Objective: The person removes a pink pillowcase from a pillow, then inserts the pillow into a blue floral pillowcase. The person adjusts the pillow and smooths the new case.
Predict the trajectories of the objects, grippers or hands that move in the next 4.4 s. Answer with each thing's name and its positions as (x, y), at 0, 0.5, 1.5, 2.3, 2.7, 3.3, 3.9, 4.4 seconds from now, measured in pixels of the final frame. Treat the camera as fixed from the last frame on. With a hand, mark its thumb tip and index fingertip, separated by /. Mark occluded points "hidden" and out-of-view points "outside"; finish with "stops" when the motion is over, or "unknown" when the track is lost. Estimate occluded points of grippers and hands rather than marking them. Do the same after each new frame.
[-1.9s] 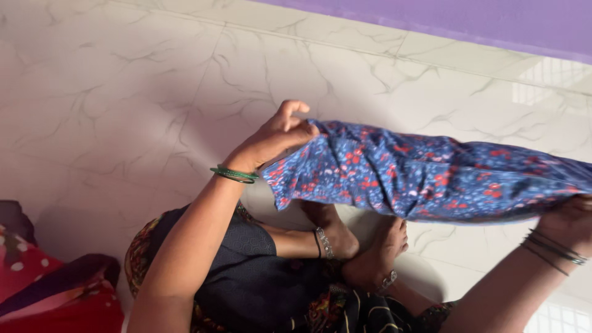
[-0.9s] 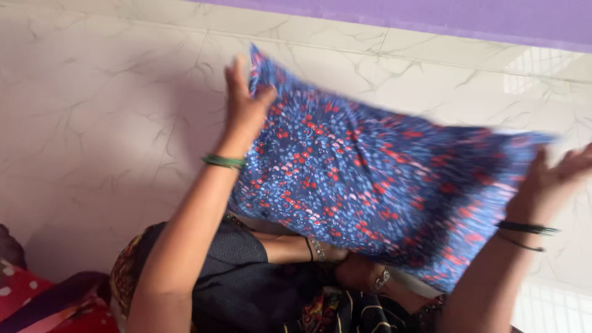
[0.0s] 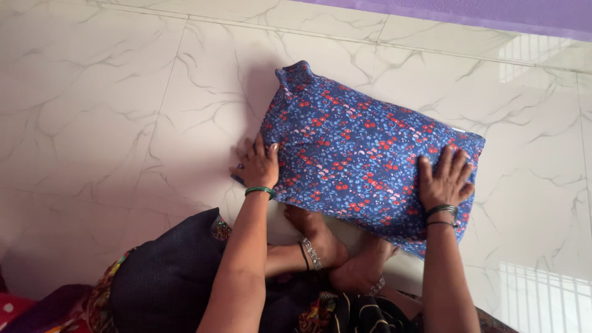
pillow in blue floral pillowcase: (361, 157) (357, 154) (364, 131) (360, 153) (363, 159) (362, 157) (348, 161) (357, 164)
left hand: (277, 146)/(260, 133) (244, 159)/(237, 169) (234, 150)/(236, 153) (336, 116)/(323, 96) (284, 127)/(266, 114) (258, 133)/(256, 141) (310, 109)/(310, 100) (350, 94)/(335, 93)
right hand: (420, 159)/(448, 147) (451, 216)/(431, 237) (486, 196)/(484, 193) (418, 144)/(444, 133) (464, 161)/(484, 166) (393, 109)/(407, 95) (445, 127)/(456, 122) (413, 111)/(424, 110)

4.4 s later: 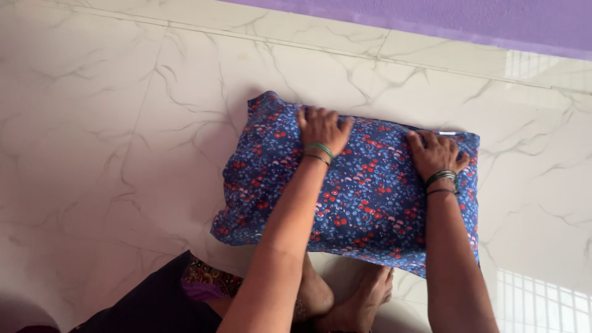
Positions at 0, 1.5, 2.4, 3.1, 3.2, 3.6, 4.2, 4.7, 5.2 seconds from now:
pillow in blue floral pillowcase: (353, 185) (358, 171) (362, 164) (359, 166) (360, 166) (362, 158) (362, 140) (368, 146) (350, 147)
left hand: (348, 119)/(334, 116) (362, 115)/(350, 98) (241, 114)/(233, 112) (297, 174)/(287, 151) (283, 174)/(269, 154) (264, 176)/(252, 161) (249, 172)/(255, 183) (267, 176)/(272, 183) (245, 170)/(252, 177)
right hand: (410, 137)/(420, 135) (375, 128)/(385, 111) (487, 192)/(484, 199) (390, 187)/(407, 168) (404, 191)/(424, 175) (442, 220)/(458, 217) (469, 231)/(434, 235) (465, 231)/(452, 226) (470, 228)/(462, 224)

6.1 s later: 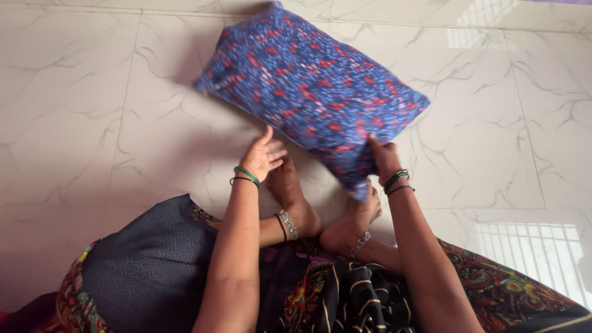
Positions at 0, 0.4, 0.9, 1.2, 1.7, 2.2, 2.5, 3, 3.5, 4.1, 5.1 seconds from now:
pillow in blue floral pillowcase: (314, 91) (277, 93) (282, 91) (286, 91) (228, 94) (222, 105) (244, 118) (278, 128) (352, 104) (343, 100) (349, 111)
left hand: (265, 130)/(266, 132) (243, 147)/(242, 154) (253, 195)/(252, 201) (251, 188)/(250, 194) (202, 119)/(178, 108) (266, 150)/(265, 142) (284, 174)/(289, 175) (305, 200)/(310, 200) (253, 159)/(240, 155) (232, 144)/(228, 139) (226, 145)/(228, 151)
right hand: (367, 137)/(367, 146) (358, 172)/(351, 169) (387, 138)/(386, 142) (390, 138)/(389, 141) (248, 221)/(240, 221) (323, 156)/(321, 159) (336, 136)/(330, 139) (390, 137)/(384, 138) (446, 162)/(436, 154) (449, 158)/(439, 150) (463, 156)/(454, 157)

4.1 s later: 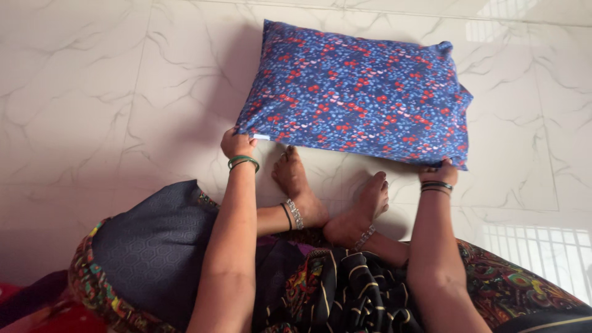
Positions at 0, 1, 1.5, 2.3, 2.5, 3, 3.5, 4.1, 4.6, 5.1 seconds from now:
pillow in blue floral pillowcase: (356, 94) (362, 105) (358, 120) (356, 111) (350, 117) (351, 121) (344, 125) (354, 116) (358, 118) (362, 115)
left hand: (245, 132)/(241, 127) (239, 134)/(240, 139) (326, 157)/(329, 106) (317, 153)/(301, 106) (301, 97)/(286, 78) (299, 108)/(287, 86) (298, 110)/(286, 88) (287, 114)/(264, 96) (279, 115)/(259, 101) (248, 121)/(250, 140)
right hand: (460, 156)/(450, 148) (475, 155)/(465, 156) (340, 134)/(351, 108) (469, 134)/(481, 140) (363, 109)/(371, 99) (389, 85)/(409, 72) (460, 146)/(466, 155) (386, 118)/(397, 100) (462, 166)/(481, 170) (278, 144)/(283, 119)

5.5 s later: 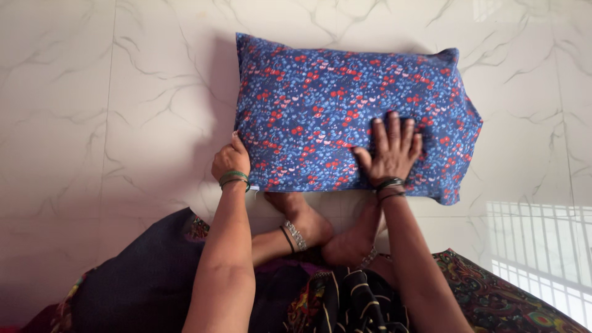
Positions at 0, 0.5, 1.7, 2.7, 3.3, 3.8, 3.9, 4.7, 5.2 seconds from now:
pillow in blue floral pillowcase: (353, 121) (352, 126) (336, 157) (357, 140) (392, 88) (339, 143) (339, 140) (339, 140) (336, 144)
left hand: (234, 135)/(237, 153) (235, 140)/(238, 156) (284, 91)/(269, 85) (200, 68)/(214, 68) (167, 50)/(178, 48) (232, 134)/(224, 137) (245, 121)/(227, 114) (265, 133)/(244, 117) (232, 152)/(229, 145)
right hand: (348, 149)/(372, 121) (444, 163)/(454, 167) (365, 97)/(376, 87) (536, 82)/(521, 78) outside/(591, 101) (487, 153)/(484, 155) (476, 134)/(484, 134) (403, 146)/(425, 126) (368, 132)/(394, 112)

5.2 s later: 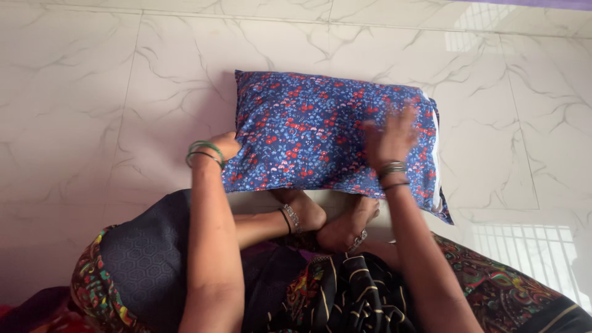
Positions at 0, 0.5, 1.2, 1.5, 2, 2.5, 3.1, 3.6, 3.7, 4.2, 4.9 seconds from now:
pillow in blue floral pillowcase: (335, 137) (340, 132) (337, 125) (337, 125) (336, 129) (337, 126) (339, 130) (333, 132) (334, 134) (341, 132) (334, 130)
left hand: (238, 142)/(235, 136) (234, 174)/(228, 176) (236, 149)/(228, 144) (263, 97)/(242, 77) (300, 131)/(281, 106) (293, 112)/(267, 87) (304, 133)/(284, 106) (302, 133)/(283, 107) (301, 132)/(282, 106) (295, 138)/(276, 107) (297, 132)/(276, 106)
right hand: (364, 126)/(388, 108) (274, 175)/(273, 141) (428, 138)/(452, 140) (295, 141)/(306, 111) (356, 122)/(374, 101) (375, 109)/(393, 95) (331, 83)/(342, 73) (420, 115)/(427, 118) (431, 129)/(437, 135) (269, 119)/(281, 100) (397, 124)/(417, 111)

